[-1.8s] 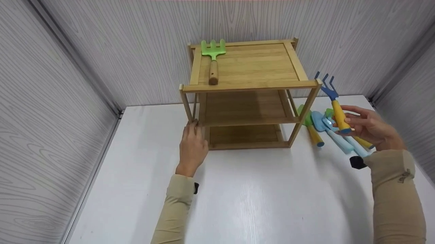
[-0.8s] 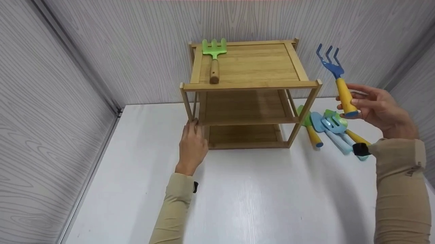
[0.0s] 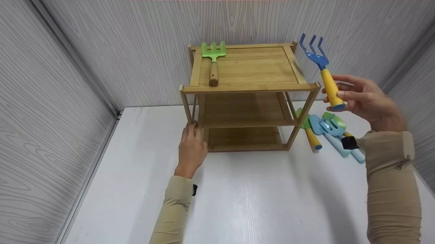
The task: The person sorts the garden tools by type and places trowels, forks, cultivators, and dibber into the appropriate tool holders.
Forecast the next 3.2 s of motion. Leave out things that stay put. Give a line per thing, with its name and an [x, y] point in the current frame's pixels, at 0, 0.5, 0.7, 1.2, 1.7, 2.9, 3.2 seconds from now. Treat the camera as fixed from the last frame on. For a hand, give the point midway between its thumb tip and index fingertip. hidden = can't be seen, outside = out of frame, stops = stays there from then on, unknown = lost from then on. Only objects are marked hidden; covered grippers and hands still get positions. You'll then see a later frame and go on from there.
dark blue cultivator with yellow handle: [325, 72] [317, 70] [313, 66] [300, 61] [285, 61] [263, 62] hidden
right hand: [330, 82] [323, 79] [319, 77] [304, 71] [289, 68] [264, 66] unknown

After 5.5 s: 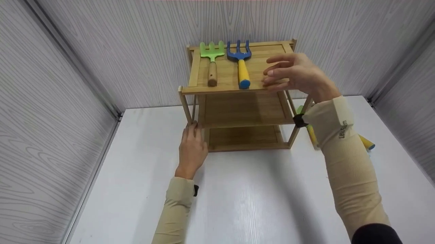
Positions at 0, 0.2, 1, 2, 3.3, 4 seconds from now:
right hand: [264, 65] [272, 68] [304, 78] [328, 93] [339, 106] [349, 116]

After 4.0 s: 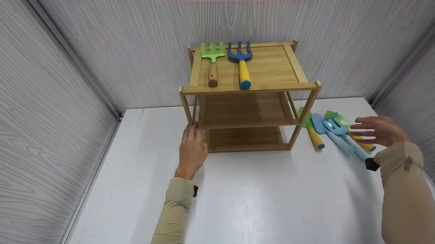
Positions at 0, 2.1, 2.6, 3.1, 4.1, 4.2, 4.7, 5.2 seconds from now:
light blue garden fork: [344, 136] [344, 136] [344, 136] [342, 137] [350, 136] [350, 135] [351, 128] [348, 116]

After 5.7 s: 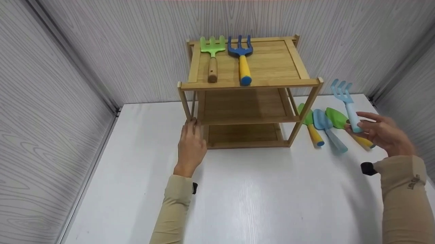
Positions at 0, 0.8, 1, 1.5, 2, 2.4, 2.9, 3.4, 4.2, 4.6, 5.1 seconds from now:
light blue garden fork: [349, 106] [347, 92] [346, 86] [342, 74] [336, 65] [331, 58] [317, 52] [303, 52] [284, 54] [278, 54] [277, 55]
right hand: [353, 116] [350, 103] [349, 98] [347, 88] [342, 81] [337, 73] [322, 66] [307, 65] [286, 62] [279, 58] [285, 57]

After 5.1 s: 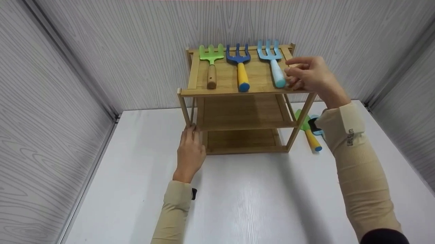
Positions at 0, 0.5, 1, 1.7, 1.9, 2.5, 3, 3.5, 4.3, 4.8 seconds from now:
right hand: [282, 64] [305, 67] [321, 71] [322, 90] [320, 94] [320, 105] [318, 115] [317, 124] [315, 131] [311, 133]

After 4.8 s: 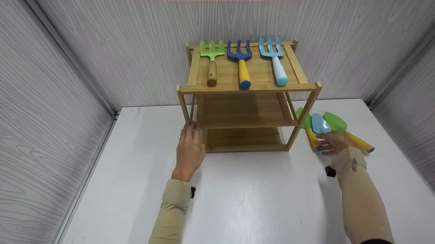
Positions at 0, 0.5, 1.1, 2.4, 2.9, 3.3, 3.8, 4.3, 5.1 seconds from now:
green leaf-shaped trowel with yellow handle: [309, 129] [309, 129] [309, 129] [305, 131] [308, 127] [308, 125] [310, 127] [312, 131] [318, 136]
right hand: [312, 132] [311, 134] [312, 135] [307, 137] [309, 135] [310, 135] [313, 137] [315, 142] [321, 150]

